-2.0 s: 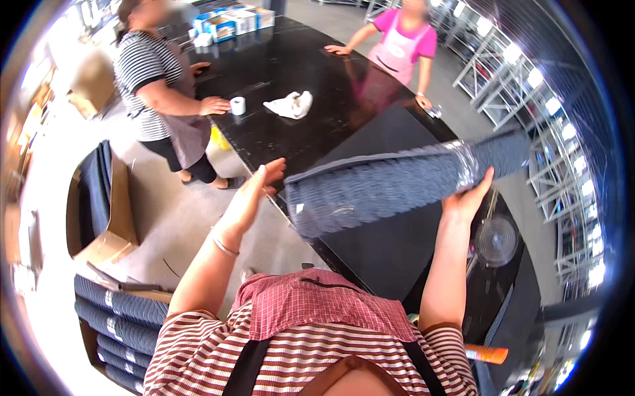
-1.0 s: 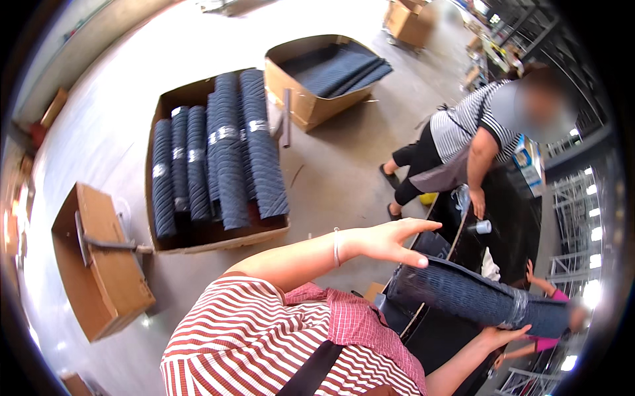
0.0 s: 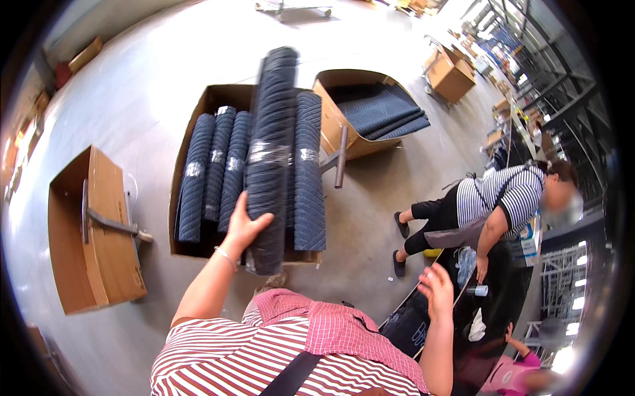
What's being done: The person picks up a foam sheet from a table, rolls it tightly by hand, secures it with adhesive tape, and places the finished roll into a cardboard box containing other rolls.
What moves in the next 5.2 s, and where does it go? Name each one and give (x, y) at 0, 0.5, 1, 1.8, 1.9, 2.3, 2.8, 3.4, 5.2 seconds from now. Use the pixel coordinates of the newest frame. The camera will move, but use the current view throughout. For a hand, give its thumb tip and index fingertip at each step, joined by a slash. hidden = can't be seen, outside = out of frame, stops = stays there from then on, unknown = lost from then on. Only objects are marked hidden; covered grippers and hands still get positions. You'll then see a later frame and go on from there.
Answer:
taped blue-grey mat roll: (270, 158) (296, 172) hidden hidden hidden hidden hidden hidden hidden
left hand: (272, 216)/(245, 190) (311, 209)/(312, 203) (345, 323)/(341, 318) (426, 356)/(429, 352) (431, 352)/(433, 348) (433, 351)/(432, 349) (438, 346)/(435, 346) (444, 327)/(446, 326) (419, 273)/(413, 265)
right hand: (431, 274)/(433, 265) (361, 353)/(351, 338) outside outside outside outside stops

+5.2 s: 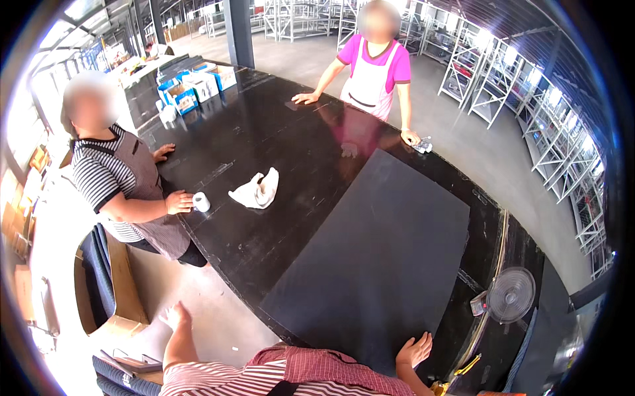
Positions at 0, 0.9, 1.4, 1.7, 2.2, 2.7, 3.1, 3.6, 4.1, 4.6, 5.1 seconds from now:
dark foam sheet with ribbed blue side: (382, 259) (387, 277) (390, 283) (390, 288) (401, 277) (406, 278) (404, 275) (400, 275) (397, 273) (385, 269) (384, 269)
left hand: (183, 302)/(180, 304) (272, 290)/(268, 276) (286, 312)/(295, 291) (297, 336)/(312, 327) (331, 296)/(329, 289) (337, 295)/(345, 290) (317, 332)/(331, 312) (317, 327)/(327, 316) (328, 338)/(343, 324) (332, 339)/(335, 332) (338, 341)/(334, 334)
right hand: (415, 339)/(428, 333) (406, 367)/(415, 366) (399, 370)/(405, 369) (413, 368)/(421, 362) (445, 363)/(454, 356) (391, 350)/(414, 330) (376, 362)/(392, 343) (358, 350)/(369, 333) (357, 351)/(366, 339) (352, 350)/(356, 343) (351, 349)/(359, 343)

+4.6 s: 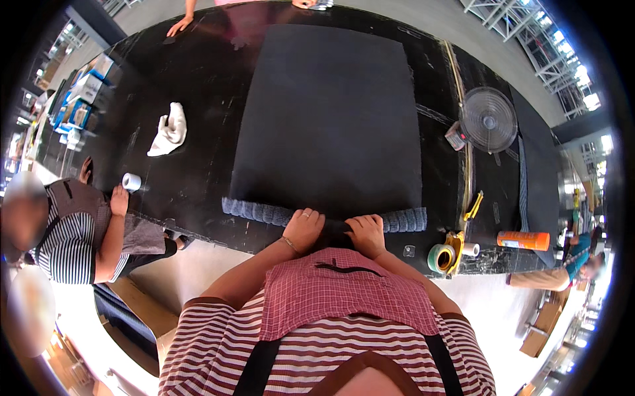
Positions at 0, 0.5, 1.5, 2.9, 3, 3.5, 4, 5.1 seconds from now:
left hand: (320, 229)/(319, 221) (327, 228)/(320, 223) (331, 218)/(315, 210) (330, 218)/(314, 210) (332, 221)/(317, 213) (302, 216)/(288, 205) (303, 216)/(287, 212) (280, 196)/(276, 182)
right hand: (347, 232)/(347, 222) (344, 231)/(350, 222) (365, 220)/(375, 214) (375, 209)/(389, 187) (380, 210)/(393, 188) unknown

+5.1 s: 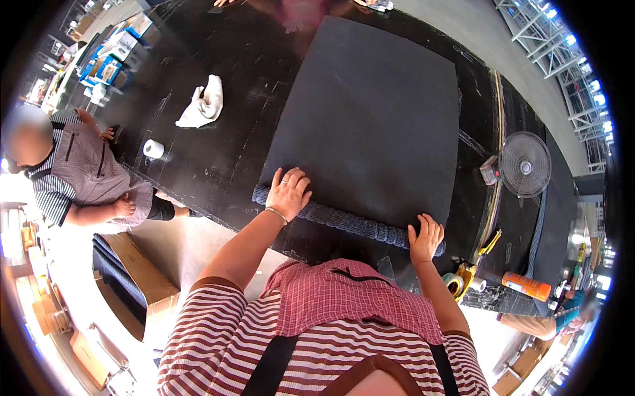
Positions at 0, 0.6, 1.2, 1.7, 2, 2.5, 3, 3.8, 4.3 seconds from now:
dark foam sheet with ribbed blue side: (369, 137) (362, 135) (367, 130) (382, 134) (379, 129) (370, 127) (371, 117) (376, 120) (376, 119)
left hand: (309, 194)/(307, 179) (310, 193)/(307, 192) (310, 206)/(302, 198) (303, 163)/(296, 166) (297, 169)/(292, 174) (317, 197)/(312, 176) (327, 160)/(315, 164) (337, 158)/(326, 161) (344, 162)/(330, 154)
right hand: (412, 227)/(422, 215) (403, 242)/(416, 234) (406, 235)/(416, 226) (412, 197)/(415, 198) (408, 208)/(415, 203) (409, 223)/(419, 211) (422, 193)/(424, 194) (430, 198)/(431, 199) (432, 186)/(434, 189)

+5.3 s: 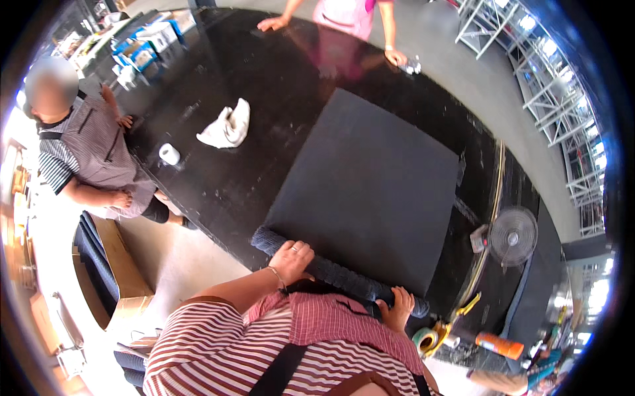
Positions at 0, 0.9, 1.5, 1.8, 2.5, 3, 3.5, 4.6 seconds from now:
dark foam sheet with ribbed blue side: (362, 210) (383, 210) (389, 205) (392, 195) (374, 222) (380, 235) (374, 224) (369, 253)
left hand: (311, 278)/(310, 256) (329, 239)/(323, 231) (331, 209)/(320, 209) (343, 181)/(331, 185) (322, 265)/(331, 235) (316, 255)/(327, 231) (323, 254)/(343, 220) (310, 268)/(331, 242)
right hand: (378, 301)/(395, 289) (397, 249)/(396, 254) (380, 247)/(386, 248) (384, 221)/(383, 222) (373, 251)/(371, 254) (367, 271)/(375, 268) (366, 234)/(364, 234) (364, 277)/(369, 273)

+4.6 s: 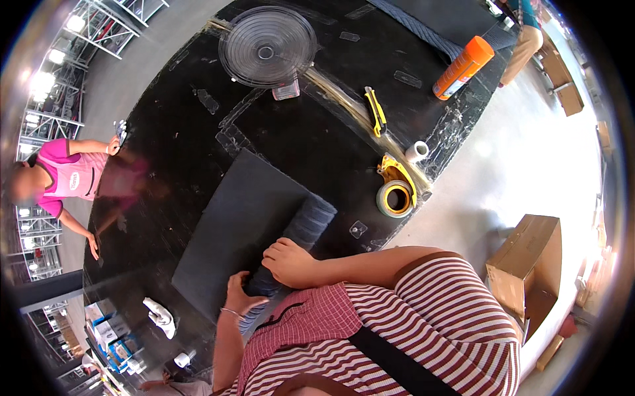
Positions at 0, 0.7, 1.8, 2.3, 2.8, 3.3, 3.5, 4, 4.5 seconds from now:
dark foam sheet with ribbed blue side: (258, 246) (238, 241) (264, 253) (263, 238) (263, 231) (247, 224) (250, 220) (272, 240) (268, 245)
left hand: (265, 300)/(247, 273) (248, 282)/(219, 261) (278, 253)/(265, 244) (280, 247)/(269, 238) (272, 240)/(248, 231) (242, 214)/(248, 215) (239, 211)/(244, 209) (261, 230)/(266, 225) (271, 257)/(252, 237)
right hand: (268, 272)/(267, 264) (227, 242)/(227, 241) (281, 228)/(284, 218) (281, 210)/(288, 203) (266, 185)/(278, 184) (249, 185)/(260, 180) (249, 183)/(260, 175) (268, 197)/(283, 193) (271, 200)/(284, 195)

